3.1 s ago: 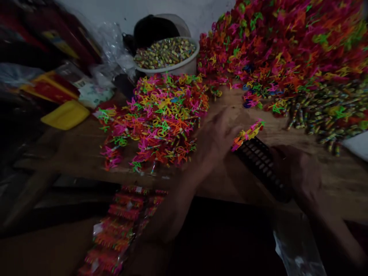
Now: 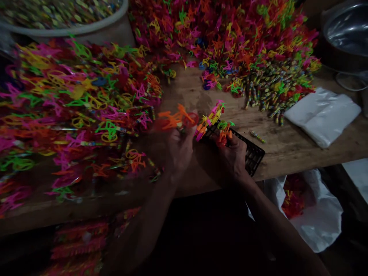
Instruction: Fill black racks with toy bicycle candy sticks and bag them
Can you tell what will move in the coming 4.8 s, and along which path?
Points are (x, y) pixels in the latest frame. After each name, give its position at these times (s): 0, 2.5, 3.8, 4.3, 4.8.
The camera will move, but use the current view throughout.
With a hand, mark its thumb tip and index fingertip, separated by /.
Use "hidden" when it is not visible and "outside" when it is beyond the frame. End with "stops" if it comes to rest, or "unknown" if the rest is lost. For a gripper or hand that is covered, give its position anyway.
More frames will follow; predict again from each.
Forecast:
green and orange toy bicycle candy stick: (225, 133) (214, 130) hidden hidden hidden
orange bicycle candy stick with red wheels: (177, 120) (194, 121) (234, 132) (263, 123) (241, 116)
left hand: (198, 121)/(199, 118) (211, 124)/(215, 123) (220, 146)/(228, 125) (228, 127)/(223, 100) (220, 120)/(224, 103)
right hand: (214, 138)/(213, 138) (211, 136)/(210, 140) (217, 146)/(206, 149) (241, 130)/(244, 131) (231, 121)/(226, 123)

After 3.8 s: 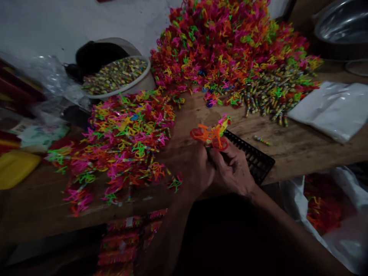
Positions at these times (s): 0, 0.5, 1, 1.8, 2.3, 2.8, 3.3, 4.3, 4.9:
orange bicycle candy stick with red wheels: (209, 137) (250, 128) (236, 125) (232, 120) (230, 123) stops
green bicycle candy stick with pink wheels: (175, 182) (175, 182) (175, 182) (175, 182) (175, 182) (175, 182) (175, 182) (219, 162) (244, 156)
left hand: (218, 151)/(222, 134) (224, 135)/(217, 115) (220, 130)/(222, 116) (229, 121)/(232, 117) (187, 122)/(189, 116) (164, 187)/(174, 174) (169, 177)/(178, 170) (209, 168)/(209, 164) (207, 142)/(209, 140)
right hand: (209, 150)/(203, 154) (239, 136)/(243, 137) (232, 130)/(229, 132) (228, 132)/(225, 130) (251, 133)/(249, 128) (257, 139)/(260, 137) (230, 169)/(228, 163) (213, 179)/(212, 181) (232, 166)/(230, 168)

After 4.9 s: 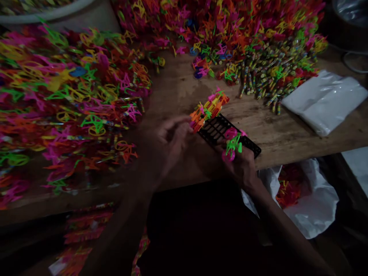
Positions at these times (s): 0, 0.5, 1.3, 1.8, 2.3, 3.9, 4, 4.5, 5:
black slotted plastic rack: (227, 138) (227, 138) (235, 144) stops
green bicycle candy stick with pink wheels: (233, 143) (216, 129) (211, 120) (206, 122) (208, 127) stops
yellow bicycle candy stick with pink wheels: hidden hidden hidden hidden hidden (138, 148) (151, 144) (150, 137) (165, 152)
orange and pink toy bicycle candy stick: hidden hidden hidden hidden hidden (97, 158) (115, 148) (122, 130) (147, 143)
left hand: (193, 123)/(195, 121) (203, 112)/(208, 102) (210, 120)/(210, 96) (214, 118)/(207, 95) (163, 134)/(156, 112) (111, 161)/(117, 156) (127, 155)/(131, 147) (143, 136)/(138, 137) (157, 150)/(154, 142)
right hand: (219, 154)/(216, 155) (210, 133)/(204, 133) (206, 135)/(202, 131) (204, 133)/(201, 132) (218, 159)/(210, 152) (155, 151)/(145, 145) (165, 154)/(156, 149) (180, 148)/(176, 144) (164, 166)/(163, 171)

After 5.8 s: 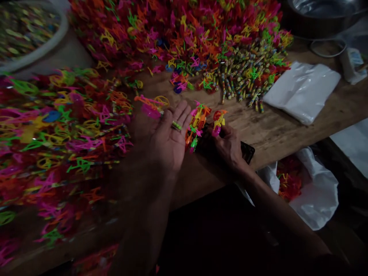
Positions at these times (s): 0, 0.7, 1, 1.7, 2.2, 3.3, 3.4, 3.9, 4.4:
yellow bicycle candy stick with pink wheels: (218, 123) (212, 123) (210, 123) (204, 121) (208, 121) stops
orange and pink toy bicycle candy stick: (153, 107) (153, 109) (155, 108) (157, 104) (189, 139) (209, 143) (210, 143) (223, 143) (204, 144)
left hand: (170, 105)/(176, 113) (166, 112)/(171, 113) (167, 110)/(172, 112) (180, 108)/(178, 110) (202, 152)/(195, 133) (199, 117)/(209, 104) (199, 118)/(209, 105) (197, 117)/(210, 105) (201, 119)/(209, 105)

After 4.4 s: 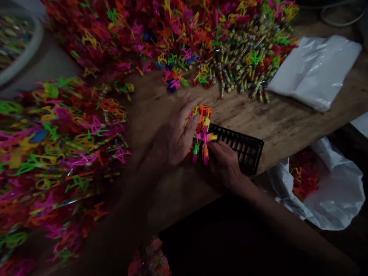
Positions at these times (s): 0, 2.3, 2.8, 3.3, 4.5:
orange and pink toy bicycle candy stick: (205, 146) (198, 146) (196, 145) (195, 149) (195, 149)
left hand: (198, 119)/(206, 101) (207, 158)/(198, 130) (209, 150)/(198, 127) (72, 215)/(57, 217) unknown
right hand: (206, 151)/(200, 150) (202, 153)/(201, 135) (207, 151)/(201, 130) (167, 208)/(144, 207) (223, 165)/(218, 161)

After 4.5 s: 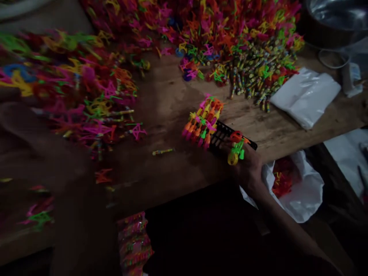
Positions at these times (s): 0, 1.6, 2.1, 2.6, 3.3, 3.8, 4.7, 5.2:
green bicycle candy stick with yellow wheel: (236, 148) (233, 117) (225, 122) (215, 124) (220, 119) stops
pink bicycle candy stick with red wheels: hidden hidden hidden (200, 123) (212, 174) (225, 150) (225, 161) (224, 139)
right hand: (226, 154)/(222, 149) (224, 118)/(220, 120) (222, 124)/(217, 123) (217, 124)/(213, 122) (208, 168)/(197, 147) (237, 155)/(230, 152) (233, 162)/(225, 161) (215, 140)/(213, 147)

